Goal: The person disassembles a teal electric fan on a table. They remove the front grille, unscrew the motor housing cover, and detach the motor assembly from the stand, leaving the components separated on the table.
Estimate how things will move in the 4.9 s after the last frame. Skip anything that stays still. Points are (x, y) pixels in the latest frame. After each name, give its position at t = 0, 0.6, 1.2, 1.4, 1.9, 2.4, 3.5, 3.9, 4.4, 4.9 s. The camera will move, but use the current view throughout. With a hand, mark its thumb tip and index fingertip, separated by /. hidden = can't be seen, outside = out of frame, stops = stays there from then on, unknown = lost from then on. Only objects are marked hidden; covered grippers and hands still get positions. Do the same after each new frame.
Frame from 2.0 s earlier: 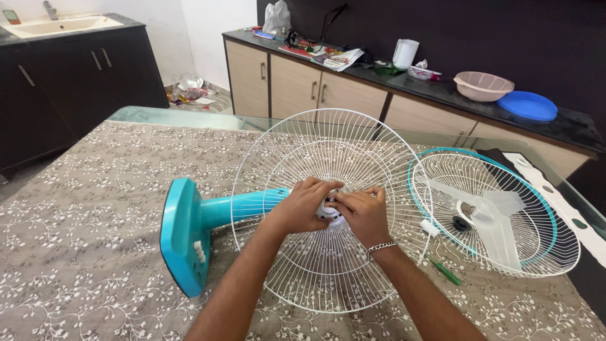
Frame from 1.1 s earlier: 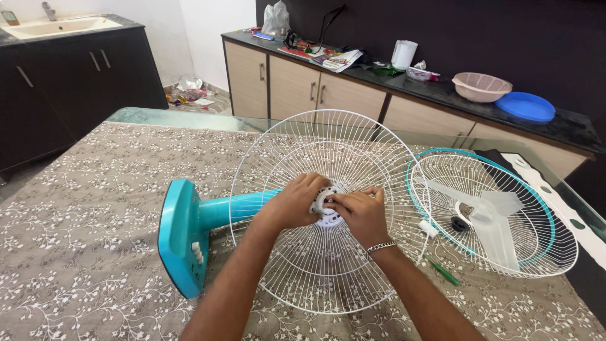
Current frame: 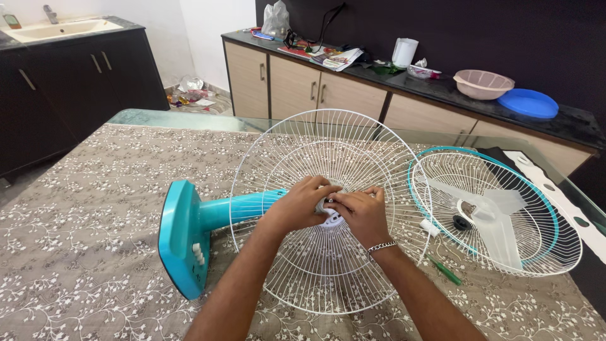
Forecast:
left hand: (325, 220)/(338, 188) (329, 220)/(322, 190) (337, 219)/(311, 202) (334, 223)/(322, 190) (334, 221)/(318, 184) (333, 230)/(324, 180) (333, 222)/(313, 184) (331, 221)/(313, 181) (333, 225)/(327, 180) (343, 217)/(329, 181)

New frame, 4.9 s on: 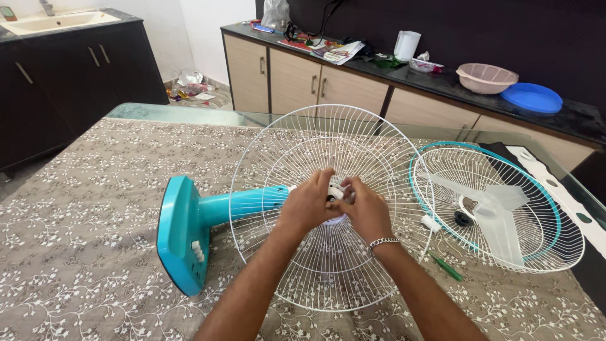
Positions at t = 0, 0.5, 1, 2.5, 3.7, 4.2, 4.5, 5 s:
teal fan stand with white motor: (230, 206) (231, 205) (232, 203) (233, 206) (231, 220) (237, 217) stops
white wire rear grille: (330, 202) (330, 202) (330, 202) (337, 211) (480, 161) (496, 195) (491, 196) (491, 194)
white plastic lock nut: (335, 192) (331, 195) (427, 173) (476, 228) (476, 228) (476, 228) (476, 228) hidden
left hand: (345, 213)/(331, 176) (332, 210)/(330, 187) (335, 199)/(331, 193) (338, 213)/(344, 185) (302, 173)/(303, 160) (325, 262)/(351, 226) (333, 262)/(345, 248) (335, 257)/(338, 254)
right hand: (335, 203)/(343, 191) (330, 202)/(336, 195) (432, 172)/(426, 161) (435, 246)/(417, 240) (541, 232)/(528, 222) (543, 240)/(540, 248) (533, 235)/(518, 259) (465, 257)/(479, 264)

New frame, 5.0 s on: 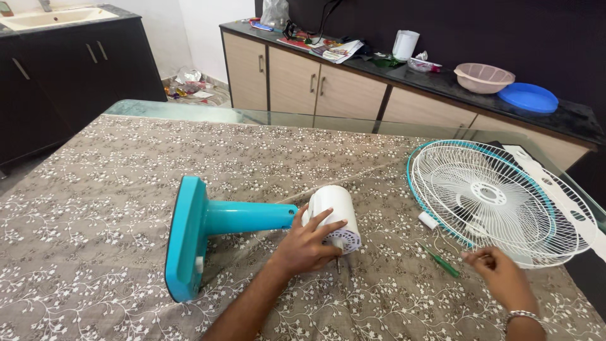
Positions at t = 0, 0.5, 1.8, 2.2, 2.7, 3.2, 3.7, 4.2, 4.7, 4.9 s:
green screwdriver: (442, 263) (434, 254) (365, 217) (377, 210) (372, 218) (379, 225) (370, 233) (370, 230) (365, 226) (358, 220)
left hand: (334, 259)/(337, 256) (334, 229)/(342, 225) (332, 244)/(314, 186) (328, 240)/(314, 192) (333, 238)/(311, 194) (333, 242)/(308, 198) (330, 244)/(310, 198) (331, 243)/(309, 197) (329, 238)/(308, 196) (328, 238)/(307, 194)
right hand: (463, 258)/(477, 265) (430, 258)/(434, 260) (333, 235)/(356, 204) (374, 211)/(367, 209) (365, 221)/(366, 211) (372, 224)/(374, 218) (357, 230)/(363, 222) (357, 228)/(362, 220) (356, 229)/(358, 219) (351, 226)/(359, 217)

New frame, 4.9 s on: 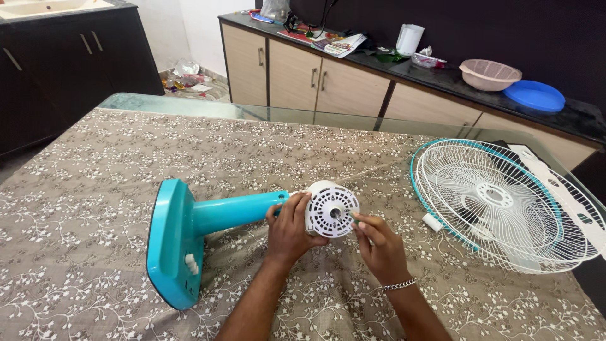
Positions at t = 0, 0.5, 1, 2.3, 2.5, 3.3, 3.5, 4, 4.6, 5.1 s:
right hand: (353, 230)/(361, 221) (354, 222)/(354, 210) (349, 226)/(355, 212) (359, 232)/(360, 224) (356, 232)/(359, 226) (355, 233)/(367, 227) (354, 235)/(361, 228) (352, 233)/(359, 229) (359, 230)/(363, 222) (352, 233)/(359, 227)

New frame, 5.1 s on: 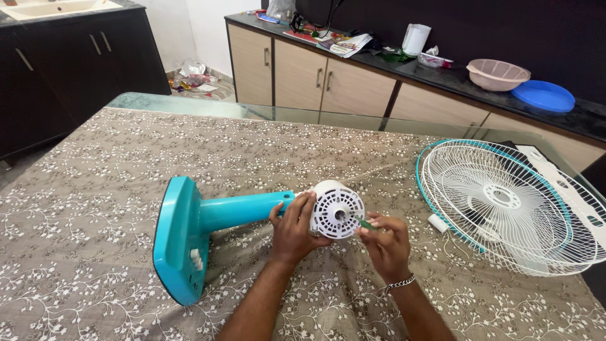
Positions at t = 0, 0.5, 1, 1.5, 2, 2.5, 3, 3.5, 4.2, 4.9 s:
green screwdriver: (365, 224) (386, 224) (365, 221) (365, 216) (363, 218) (360, 221) (363, 221) (359, 220) (360, 220) (354, 215)
right hand: (358, 234)/(365, 228) (363, 227)/(373, 214) (349, 221)/(355, 215) (351, 218)/(353, 214) (349, 223)/(356, 217) (360, 225)/(359, 214) (350, 225)/(358, 215) (359, 225)/(357, 212) (352, 226)/(358, 212) (353, 223)/(359, 212)

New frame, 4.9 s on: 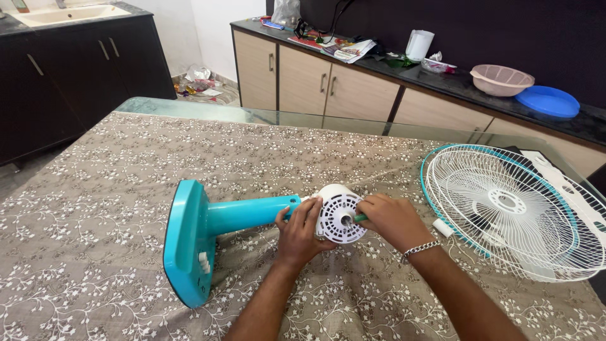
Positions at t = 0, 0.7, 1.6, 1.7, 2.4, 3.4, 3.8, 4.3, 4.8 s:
green screwdriver: (360, 218) (361, 220) (360, 225) (364, 222) (437, 249) (386, 216) (370, 227) (389, 207) (373, 206)
right hand: (359, 225)/(364, 214) (356, 229)/(363, 214) (362, 235)/(360, 218) (363, 233)/(363, 219) (420, 256)/(424, 257) (384, 219)/(382, 214) (363, 231)/(369, 222) (381, 207)/(391, 201) (362, 206)/(373, 200)

